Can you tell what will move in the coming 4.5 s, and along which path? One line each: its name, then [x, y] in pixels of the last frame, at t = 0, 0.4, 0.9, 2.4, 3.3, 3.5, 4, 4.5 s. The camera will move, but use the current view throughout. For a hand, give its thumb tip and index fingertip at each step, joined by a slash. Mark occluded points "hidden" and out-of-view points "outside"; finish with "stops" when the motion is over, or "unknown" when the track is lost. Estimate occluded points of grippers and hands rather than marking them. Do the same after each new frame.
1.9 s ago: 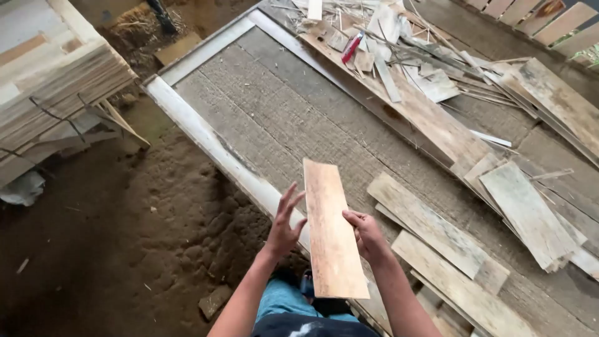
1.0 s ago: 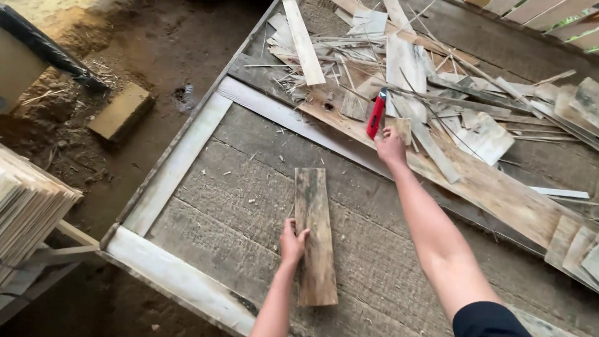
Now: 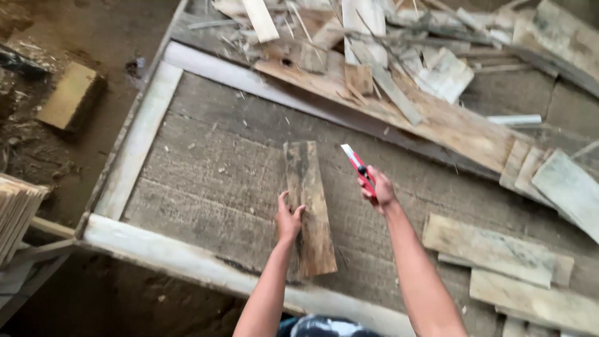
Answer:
stained wood veneer strip: [310, 208] [330, 221] stops
red utility knife: [362, 174] [387, 241] [366, 211] [352, 226] [355, 228] [357, 238] [357, 236] [363, 246]
left hand: [302, 205]/[285, 192] [327, 227]/[309, 211] [339, 233]/[335, 204] [336, 231]/[333, 202] [342, 231]/[337, 206] [342, 231]/[338, 206] [346, 237]/[341, 212] [349, 243]/[344, 218]
right hand: [368, 170]/[360, 173] [381, 246]/[385, 239] [362, 222]/[366, 221] [349, 241]/[354, 232] [356, 237]/[358, 231] [356, 251]/[359, 244] [358, 247]/[360, 242] [359, 260]/[360, 256]

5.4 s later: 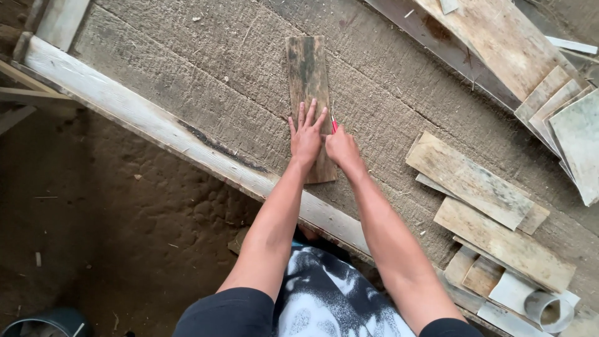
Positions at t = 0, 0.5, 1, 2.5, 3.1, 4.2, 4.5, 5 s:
red utility knife: [335, 126] [337, 140] [339, 156] [340, 155] [345, 184] [340, 154] [344, 171] [348, 187]
left hand: [326, 138]/[326, 110] [328, 142]/[328, 116] [327, 141]/[328, 115] [330, 147]/[327, 118] [329, 147]/[327, 117] [330, 155]/[327, 124] stops
right hand: [332, 137]/[340, 130] [333, 151]/[339, 147] [333, 170]/[339, 167] [339, 164]/[345, 160] [345, 194]/[345, 194] [338, 163]/[344, 160] [342, 181]/[345, 179] [347, 198]/[348, 196]

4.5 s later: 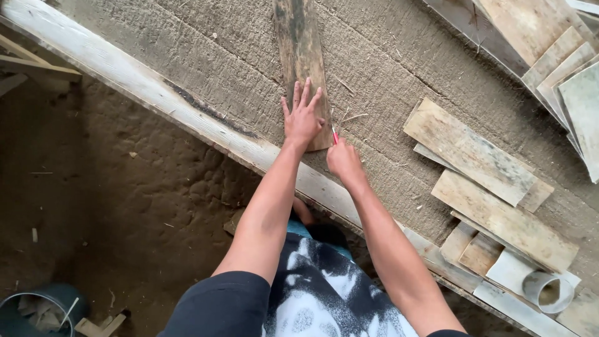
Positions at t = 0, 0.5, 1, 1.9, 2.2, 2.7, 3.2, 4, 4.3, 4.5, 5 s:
stained wood veneer strip: [302, 70] [302, 66] [305, 72] [305, 43] [312, 60] [306, 63] [300, 58] [290, 35] [313, 33] [320, 48] [318, 49]
red utility knife: [336, 139] [340, 155] [362, 160] [334, 131] [342, 123] [337, 97] [332, 90] [318, 84] [336, 85] [341, 82] [338, 80]
left hand: [324, 122]/[321, 89] [324, 122]/[321, 89] [285, 103]/[288, 85] [296, 86]/[295, 79] [311, 74]/[305, 60] [286, 86]/[280, 58] [282, 81]/[278, 62] [278, 61]/[269, 40] [313, 54]/[307, 40] [303, 74]/[294, 55] [298, 67]/[288, 49]
right hand: [334, 148]/[338, 148] [338, 165]/[340, 166] [353, 166]/[356, 170] [319, 134]/[325, 132] [335, 112]/[334, 117] [328, 85]/[329, 87] [318, 82]/[322, 84] [302, 81]/[307, 77] [328, 71]/[330, 74] [336, 70]/[337, 73] [325, 81]/[329, 78]

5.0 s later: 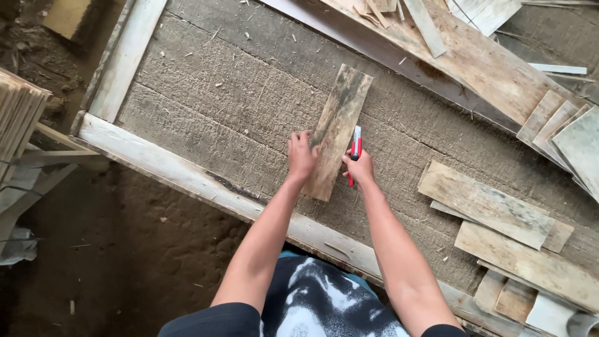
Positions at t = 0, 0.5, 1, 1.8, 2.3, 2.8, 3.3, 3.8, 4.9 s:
stained wood veneer strip: [336, 132] [318, 145] stops
red utility knife: [356, 154] [348, 143] [341, 108] [341, 147] [341, 165] [348, 147] [343, 137] [340, 128] [341, 164]
left hand: [320, 148]/[311, 135] [324, 153]/[329, 125] [324, 150]/[328, 123] [324, 151]/[329, 123] [328, 159]/[331, 129] [329, 164]/[333, 138] stops
right hand: [345, 157]/[348, 153] [343, 150]/[343, 154] [336, 115]/[345, 117] [334, 157]/[341, 155] [336, 177]/[342, 175] [338, 159]/[343, 160] [338, 148]/[344, 145] [338, 134]/[340, 136] [337, 173]/[342, 172]

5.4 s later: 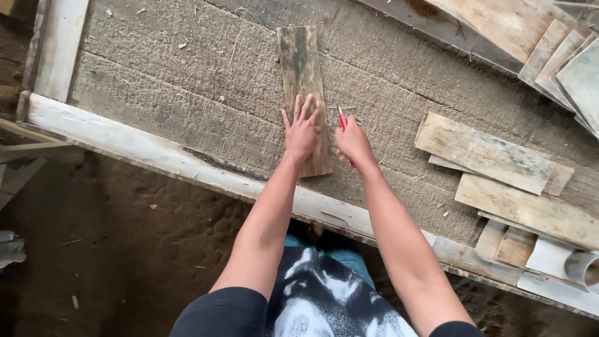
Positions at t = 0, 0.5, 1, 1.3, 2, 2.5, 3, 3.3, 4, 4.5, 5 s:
stained wood veneer strip: [304, 100] [306, 100] [304, 100] [303, 104] [305, 100] [305, 97] [306, 100] [304, 98] [305, 96] [310, 104] [318, 100]
red utility knife: [343, 123] [331, 113] [330, 138] [331, 147] [337, 173] [339, 148] [333, 151] [333, 166] [345, 190] [363, 149] [343, 141]
left hand: [320, 131]/[320, 105] [320, 132]/[321, 105] [321, 133]/[320, 106] [321, 138]/[321, 115] [323, 139]/[322, 113] [324, 148]/[325, 122] [324, 149]/[326, 122] [323, 148]/[325, 122] [323, 147]/[324, 121] [306, 131]/[290, 105] [301, 125]/[301, 115]
right hand: [339, 130]/[342, 127] [331, 117]/[332, 124] [325, 148]/[327, 150] [330, 150]/[331, 152] [338, 180]/[338, 184] [337, 157]/[337, 162] [334, 160]/[334, 163] [335, 174]/[336, 178] [347, 200]/[348, 201] [355, 156]/[361, 153] [354, 152]/[352, 153]

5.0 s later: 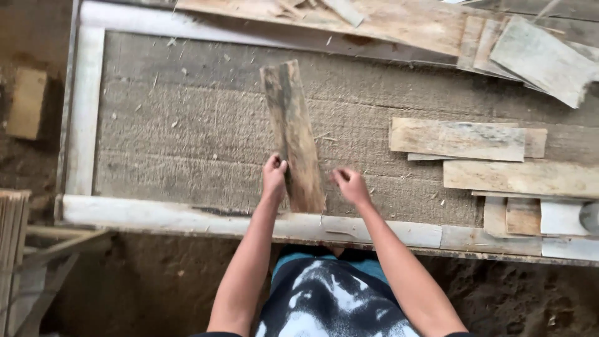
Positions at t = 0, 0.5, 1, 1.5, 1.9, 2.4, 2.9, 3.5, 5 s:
stained wood veneer strip: [293, 138] [410, 168] [521, 228] [594, 247] outside outside outside outside outside
red utility knife: [323, 166] [304, 163] [304, 163] [304, 163] hidden hidden hidden hidden hidden
left hand: [285, 162]/[282, 154] [402, 188]/[401, 176] [517, 244]/[507, 230] outside/[578, 217] outside/[588, 193] outside outside/[590, 145] outside/[585, 141] outside
right hand: [332, 173]/[331, 174] [396, 221]/[392, 221] [521, 296]/[516, 287] outside outside outside outside outside outside

